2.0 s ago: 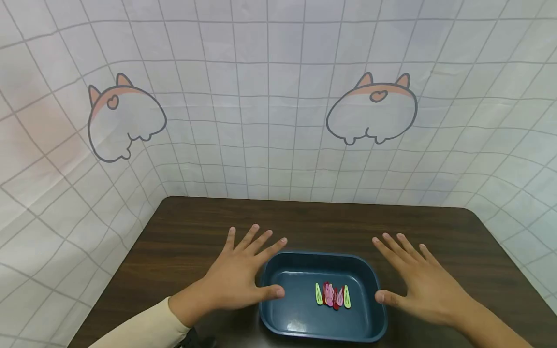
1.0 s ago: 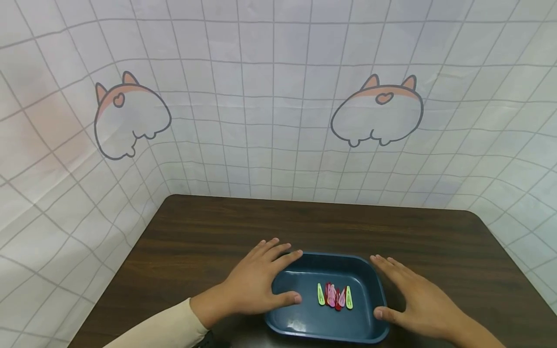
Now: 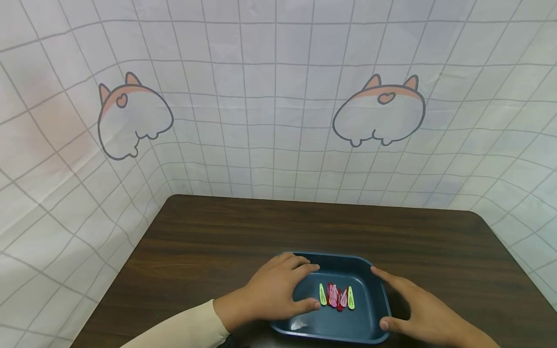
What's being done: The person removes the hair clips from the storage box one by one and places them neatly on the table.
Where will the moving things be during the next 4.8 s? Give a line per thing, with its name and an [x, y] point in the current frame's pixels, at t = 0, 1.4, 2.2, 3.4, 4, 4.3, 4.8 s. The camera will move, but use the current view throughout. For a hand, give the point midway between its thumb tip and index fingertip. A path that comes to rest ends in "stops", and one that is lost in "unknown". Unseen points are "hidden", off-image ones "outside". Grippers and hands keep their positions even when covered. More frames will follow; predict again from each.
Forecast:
green hair clip: [323, 295] [323, 295] [322, 296] [322, 290] [313, 282] [302, 273] [294, 267]
left hand: [318, 280] [322, 291] [322, 293] [321, 285] [313, 276] [303, 269] [295, 263]

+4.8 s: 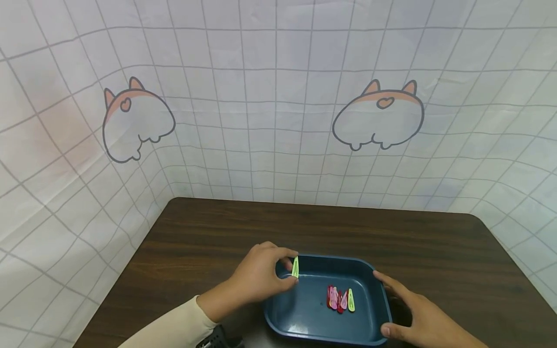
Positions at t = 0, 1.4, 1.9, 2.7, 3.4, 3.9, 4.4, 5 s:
green hair clip: [295, 268] [259, 265] [253, 273] [249, 279] stops
left hand: [296, 264] [261, 262] [255, 268] [251, 274] [249, 276] [249, 276] [250, 274] [263, 262]

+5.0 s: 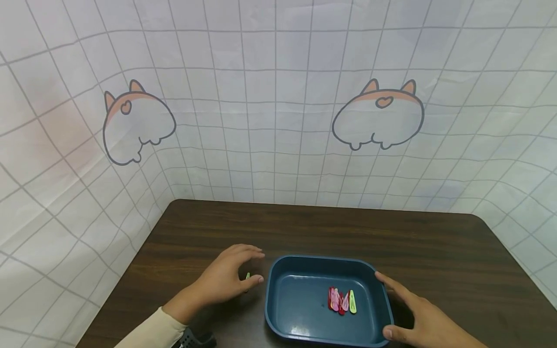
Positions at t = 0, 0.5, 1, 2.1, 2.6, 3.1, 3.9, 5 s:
left hand: [264, 264] [281, 267] [293, 274] [318, 284] [327, 286] [334, 287] [332, 294] [331, 298]

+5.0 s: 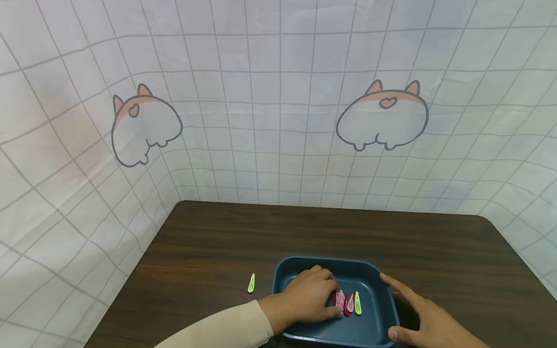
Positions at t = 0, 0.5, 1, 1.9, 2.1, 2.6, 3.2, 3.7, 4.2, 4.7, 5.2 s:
red hair clip: [336, 299] [336, 299] [336, 299] [335, 300] [335, 300] [335, 299] [333, 300] [335, 297] [338, 294] [331, 291] [317, 284]
left hand: [338, 299] [338, 298] [338, 296] [336, 299] [335, 298] [335, 298] [333, 301] [334, 297] [337, 293] [332, 287] [318, 280]

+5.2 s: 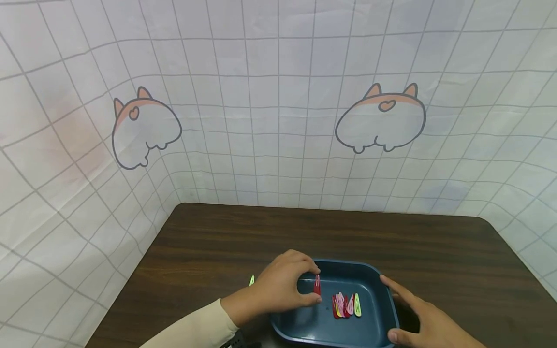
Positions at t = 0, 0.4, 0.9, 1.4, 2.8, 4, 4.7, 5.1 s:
red hair clip: [317, 285] [309, 279] [298, 277] [285, 275] [251, 274] [245, 283] stops
left hand: [318, 282] [309, 275] [298, 274] [287, 272] [254, 270] [248, 280] [250, 279] [250, 275]

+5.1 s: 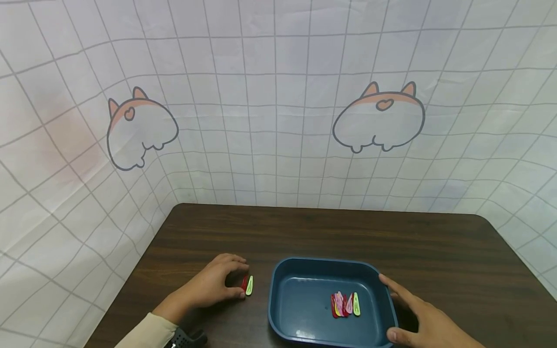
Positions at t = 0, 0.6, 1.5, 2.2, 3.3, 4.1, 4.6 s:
left hand: [248, 276] [258, 267] [277, 265] [293, 272] [317, 284] [331, 290] [335, 294]

